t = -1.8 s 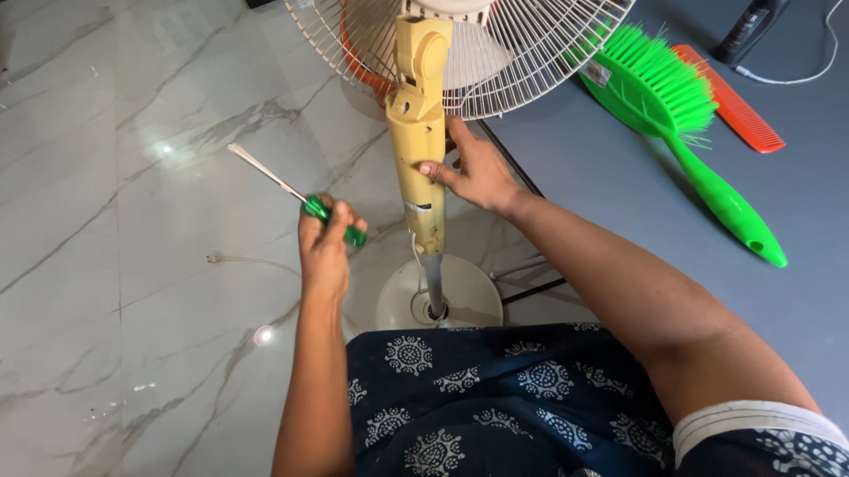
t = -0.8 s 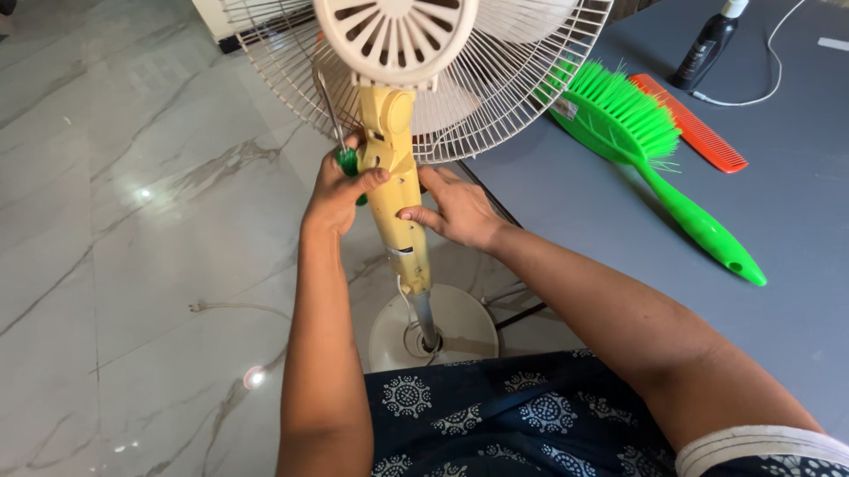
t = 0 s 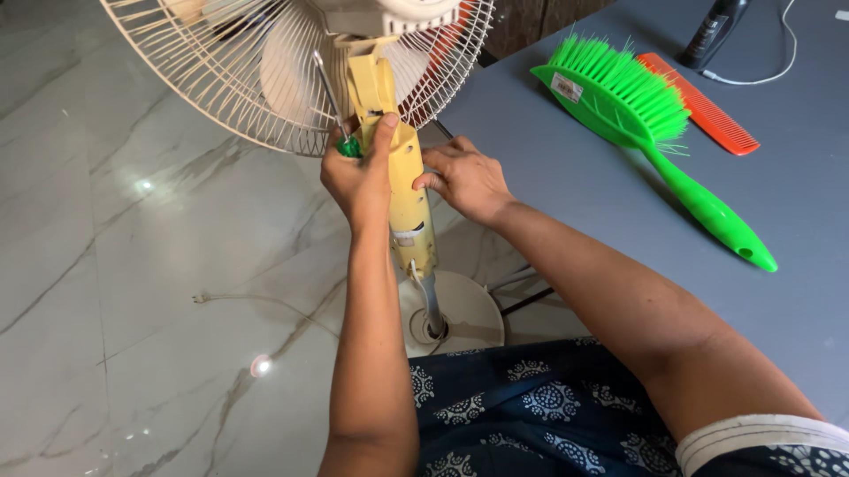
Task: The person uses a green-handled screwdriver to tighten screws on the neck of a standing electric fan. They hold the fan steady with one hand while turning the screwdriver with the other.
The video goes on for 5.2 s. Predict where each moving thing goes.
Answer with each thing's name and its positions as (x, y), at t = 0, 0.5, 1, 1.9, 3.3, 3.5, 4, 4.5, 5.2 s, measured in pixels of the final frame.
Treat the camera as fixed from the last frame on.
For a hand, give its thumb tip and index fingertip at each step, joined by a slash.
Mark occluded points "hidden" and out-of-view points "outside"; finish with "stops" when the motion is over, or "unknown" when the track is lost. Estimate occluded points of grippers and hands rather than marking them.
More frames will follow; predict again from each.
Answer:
green-handled screwdriver: (342, 130) (341, 132) (355, 115) (366, 152) (388, 145) (381, 148) (375, 159) (434, 162) (475, 171)
standing electric fan with yellow neck: (395, 148) (389, 143) (395, 140) (403, 143) (406, 123) (402, 132) (401, 142) stops
left hand: (391, 114)/(370, 113) (384, 116)/(367, 122) (396, 101)/(373, 118) (372, 83)/(357, 73) (378, 66)/(371, 79) (373, 81)/(362, 85) (369, 97)/(359, 98) (384, 103)/(378, 93) (358, 109)/(364, 93)
right hand: (413, 185)/(416, 156) (413, 181)/(421, 157) (403, 188)/(432, 148) (388, 213)/(434, 162) (419, 186)/(441, 126) (421, 197)/(438, 146) (406, 180)/(400, 170) (458, 164)/(453, 184) (493, 183)/(477, 159)

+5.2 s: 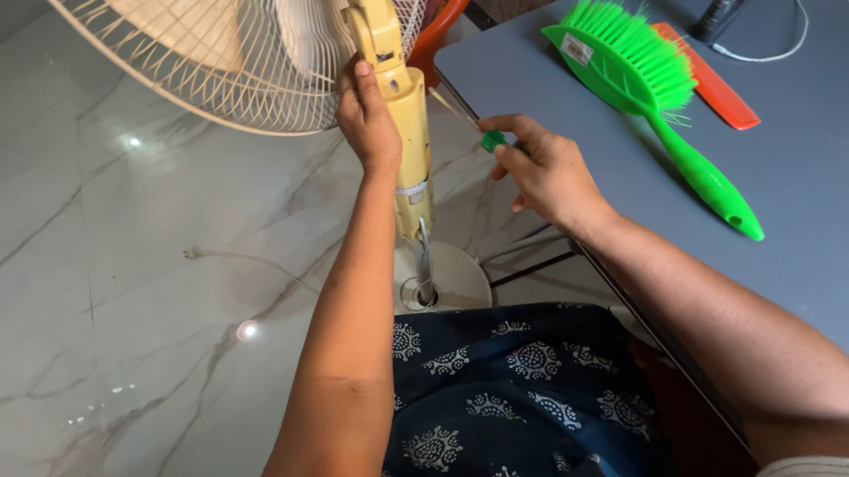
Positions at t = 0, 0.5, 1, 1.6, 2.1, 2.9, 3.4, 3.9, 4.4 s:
green-handled screwdriver: (483, 134) (461, 136) (454, 133) (455, 130) (461, 129) (464, 129) (467, 123) (454, 127) (451, 127)
left hand: (361, 66)/(367, 51) (356, 65)/(367, 52) (353, 63)/(367, 55) (349, 63)/(366, 54) stops
right hand: (501, 147)/(485, 122) (471, 156)/(464, 130) (464, 137)/(455, 141) (469, 161)/(466, 122) (481, 122)/(465, 144) (469, 127)/(470, 144) (479, 134)/(480, 141) (460, 145)/(460, 130) (463, 169)/(456, 135)

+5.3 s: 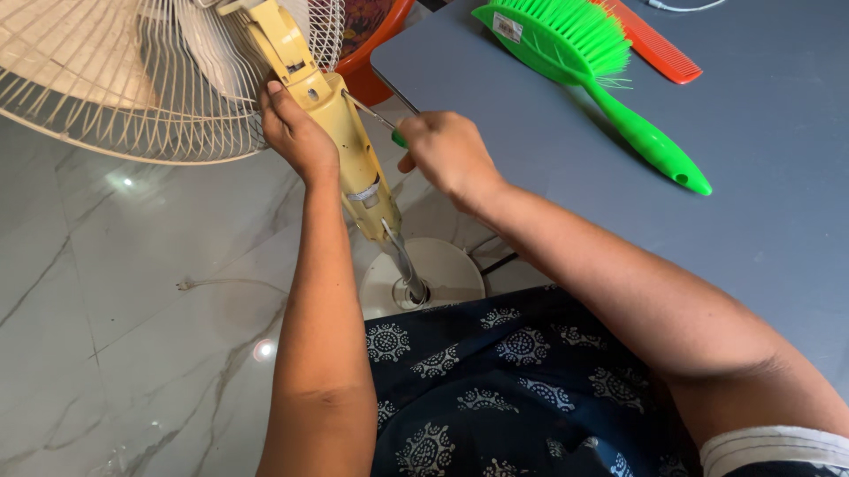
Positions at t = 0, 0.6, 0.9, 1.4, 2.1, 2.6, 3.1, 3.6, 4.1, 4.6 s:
green-handled screwdriver: (397, 131) (392, 125) (406, 121) (408, 109) (403, 119) (384, 136) (379, 118) (396, 114) (391, 124) (403, 118)
right hand: (406, 123)/(407, 131) (408, 163)/(391, 123) (411, 117)/(433, 141) (418, 115)/(439, 127) (413, 121)/(432, 141) (387, 138)/(399, 164) (405, 154)/(400, 133) (399, 116)/(414, 110) (403, 143)/(388, 112) (410, 100)/(419, 115)

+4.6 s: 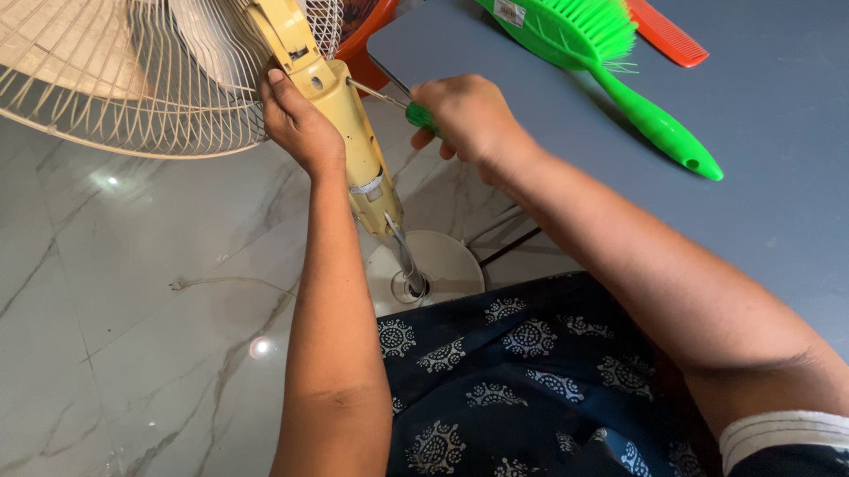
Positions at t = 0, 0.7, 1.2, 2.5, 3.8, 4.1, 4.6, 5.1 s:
green-handled screwdriver: (409, 109) (409, 113) (407, 117) (401, 123) (374, 110) (371, 113) (369, 113) (365, 116)
right hand: (418, 89)/(425, 105) (413, 131)/(431, 103) (411, 115)/(420, 120) (421, 124)/(405, 145) (404, 155)/(397, 128) (408, 149)/(387, 117) (409, 153)/(384, 112) (392, 153)/(375, 114)

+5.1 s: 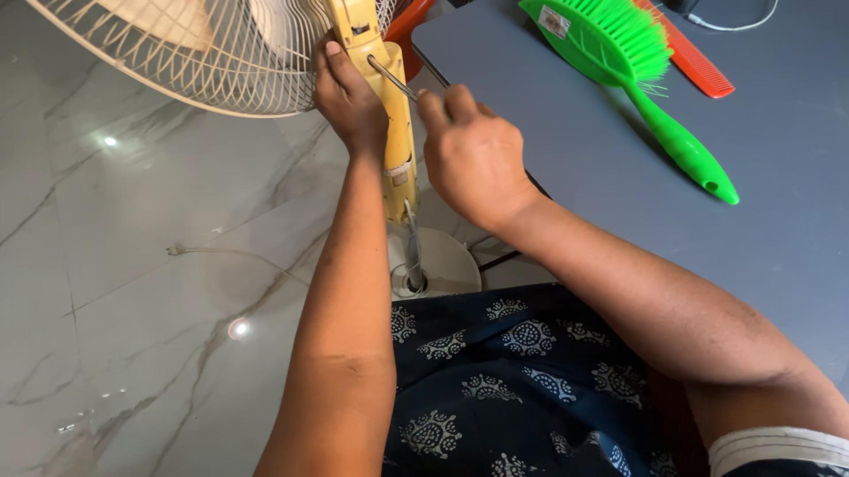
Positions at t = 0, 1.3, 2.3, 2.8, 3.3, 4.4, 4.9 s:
green-handled screwdriver: (418, 99) (406, 86) (419, 82) (417, 97) (413, 92) (416, 91) (421, 95)
right hand: (437, 139)/(429, 99) (439, 131)/(444, 106) (432, 107)/(422, 76) (420, 119)/(440, 104) (418, 125)/(420, 100) (429, 123)/(437, 102) (419, 116)/(443, 96)

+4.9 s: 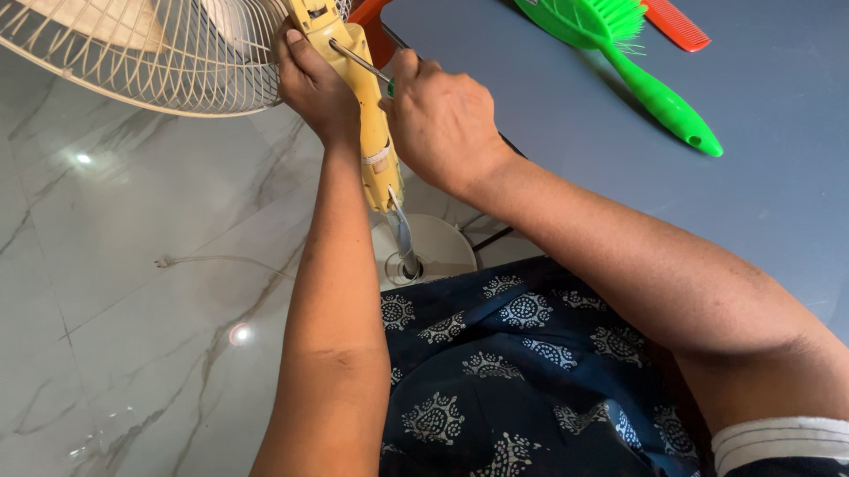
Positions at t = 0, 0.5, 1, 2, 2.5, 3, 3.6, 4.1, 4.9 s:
green-handled screwdriver: (390, 83) (378, 69) (400, 78) (368, 68) (371, 90) (373, 70) (382, 71) (394, 68) (377, 69)
right hand: (391, 106)/(413, 83) (408, 102)/(403, 82) (407, 98)/(430, 80) (393, 109)/(391, 87) (393, 100)/(399, 97) (389, 96)/(393, 79) (399, 89)/(400, 69) (413, 89)/(398, 65) (399, 97)/(393, 81)

